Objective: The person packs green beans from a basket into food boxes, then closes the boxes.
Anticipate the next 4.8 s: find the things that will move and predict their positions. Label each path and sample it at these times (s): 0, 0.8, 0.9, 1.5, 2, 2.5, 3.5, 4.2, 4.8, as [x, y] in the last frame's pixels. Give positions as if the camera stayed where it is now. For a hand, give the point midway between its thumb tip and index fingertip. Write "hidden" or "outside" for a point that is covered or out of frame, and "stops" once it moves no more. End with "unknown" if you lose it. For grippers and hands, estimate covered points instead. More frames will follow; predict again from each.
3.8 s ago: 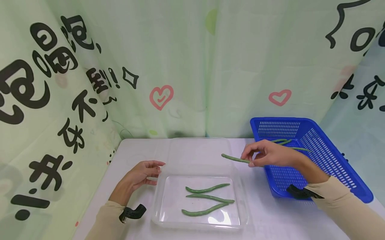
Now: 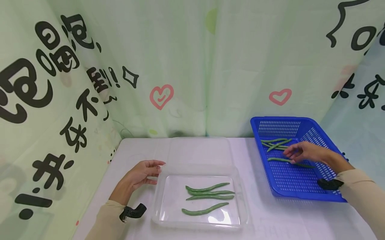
long curved green bean: [291, 161] [290, 159] [290, 157] [288, 149] [286, 144] [274, 144] [248, 152] [232, 161] [212, 195]
right hand: [290, 158] [291, 158] [290, 157] [292, 149] [288, 145] [277, 144] [253, 153] [238, 163] [228, 170]

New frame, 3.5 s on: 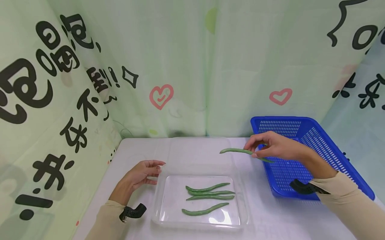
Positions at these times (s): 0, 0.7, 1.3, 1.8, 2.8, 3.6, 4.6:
long curved green bean: [248, 152] [232, 162] [212, 196] stops
right hand: [253, 153] [238, 163] [228, 170] [246, 157] [274, 140] [282, 141] [290, 148]

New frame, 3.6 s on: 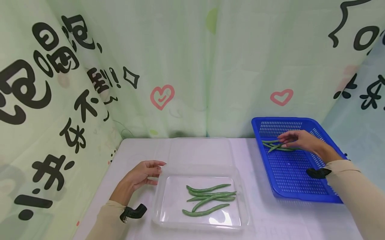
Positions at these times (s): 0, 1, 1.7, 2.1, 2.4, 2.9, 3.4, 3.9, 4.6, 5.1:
green bean: [291, 148] [292, 149] [292, 146] [290, 143] [288, 141] [284, 136] [276, 135] [261, 140] [241, 153] [229, 167]
right hand: [283, 142] [291, 149] [291, 145] [287, 142] [286, 138] [283, 134] [275, 134] [263, 140] [245, 154] [232, 167]

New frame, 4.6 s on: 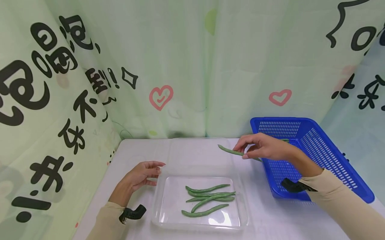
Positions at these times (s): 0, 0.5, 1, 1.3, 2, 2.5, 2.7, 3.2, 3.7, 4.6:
green bean: [240, 153] [228, 167] [215, 195] stops
right hand: [244, 154] [231, 167] [225, 167] [242, 154] [267, 141] [276, 143] [278, 143] [281, 145] [280, 149] [282, 143]

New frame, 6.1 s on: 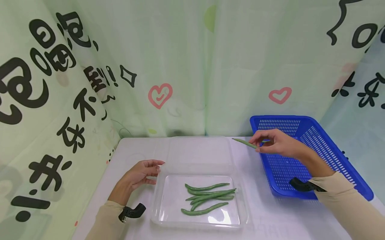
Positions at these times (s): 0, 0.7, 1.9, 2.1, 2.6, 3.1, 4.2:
green bean: [253, 146] [233, 164] [213, 205] stops
right hand: [257, 146] [239, 165] [249, 152] [255, 147] [268, 137] [273, 133] [277, 136]

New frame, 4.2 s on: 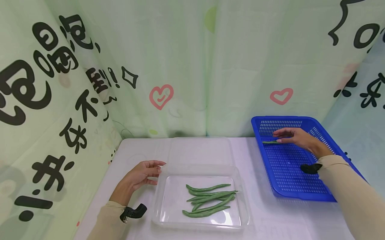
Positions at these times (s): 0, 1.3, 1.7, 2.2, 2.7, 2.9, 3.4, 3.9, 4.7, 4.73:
green bean: [277, 143] [280, 145] [282, 147] [284, 143] [285, 138] [284, 137] [273, 138] [257, 142] [233, 162] [231, 163]
right hand: [279, 137] [281, 144] [283, 147] [287, 144] [288, 140] [288, 139] [278, 140] [264, 145] [241, 164] [240, 165]

